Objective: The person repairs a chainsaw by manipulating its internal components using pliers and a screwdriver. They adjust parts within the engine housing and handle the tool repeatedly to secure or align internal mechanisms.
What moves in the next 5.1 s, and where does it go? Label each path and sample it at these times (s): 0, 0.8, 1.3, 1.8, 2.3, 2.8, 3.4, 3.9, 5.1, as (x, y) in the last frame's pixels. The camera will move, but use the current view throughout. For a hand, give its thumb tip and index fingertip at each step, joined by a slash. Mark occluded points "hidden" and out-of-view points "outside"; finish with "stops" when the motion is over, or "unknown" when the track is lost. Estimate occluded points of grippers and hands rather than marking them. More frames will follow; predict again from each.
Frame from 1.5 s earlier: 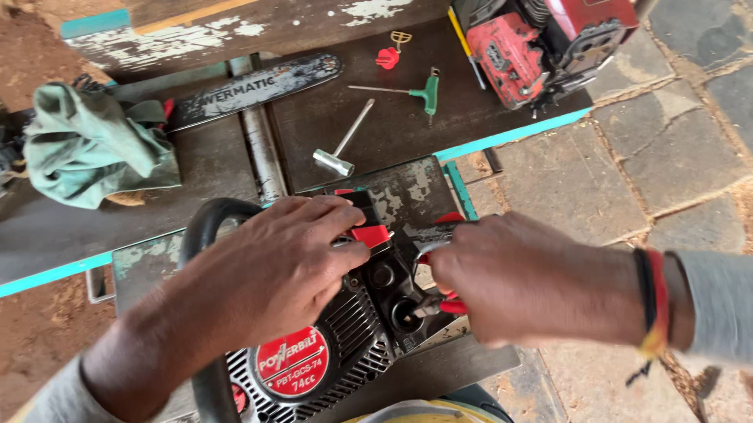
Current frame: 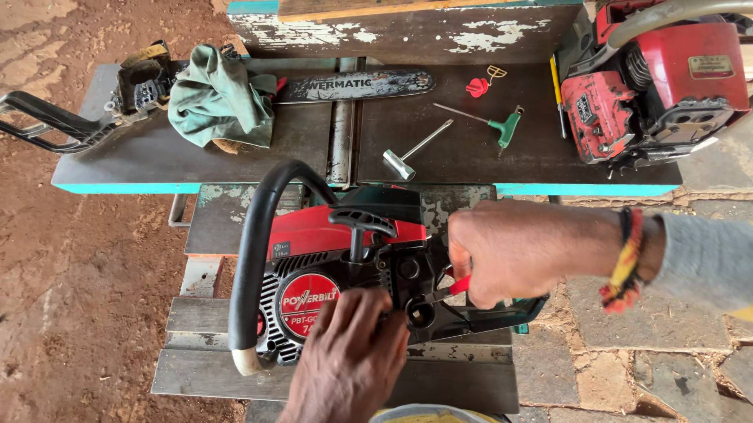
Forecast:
red-handled pliers: (456, 288) (456, 307) (464, 307) (463, 304) (462, 301) (470, 299) (470, 294) (472, 295) (478, 289)
green T-handle screwdriver: (501, 126) (501, 126) (501, 126) (520, 107) (487, 121) (455, 150) (422, 300) (425, 316) (440, 315)
left hand: (403, 335)/(395, 317) (399, 178)/(395, 172) (468, 124)/(468, 114) (490, 113)/(500, 94) (463, 124)/(472, 117) (403, 164)/(404, 157) (390, 312)/(391, 293) (396, 331)/(395, 314) (409, 322)/(402, 326)
right hand: (491, 295)/(485, 285) (495, 316)/(488, 298) (490, 313)/(482, 302) (480, 307)/(486, 305) (488, 314)/(481, 297) (499, 321)/(480, 295) (497, 305)/(486, 285) (501, 311)/(494, 290) (494, 314)/(494, 285)

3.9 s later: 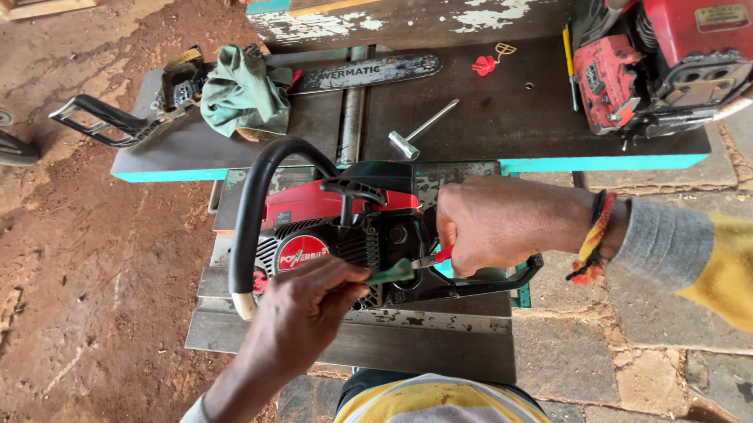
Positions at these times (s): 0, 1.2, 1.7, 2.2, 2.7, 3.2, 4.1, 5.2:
red-handled pliers: (439, 257) (445, 252) (471, 245) (460, 239) (454, 237) (438, 230) (434, 236) (431, 238)
green T-handle screwdriver: (391, 275) (405, 274) (403, 274) (391, 276) (295, 215) (305, 221) (296, 222) (292, 225)
left hand: (362, 288)/(364, 273) (376, 280)/(371, 284) (366, 275)/(364, 279) (359, 278)/(352, 282) (274, 253)/(269, 241) (288, 256)/(281, 247) (282, 258)/(276, 249) (276, 260)/(271, 249)
right hand: (464, 271)/(463, 254) (456, 274)/(463, 250) (485, 264)/(479, 267) (477, 251)/(481, 265) (470, 242)/(492, 247) (464, 238)/(497, 221) (461, 234)/(484, 243) (463, 234)/(481, 229)

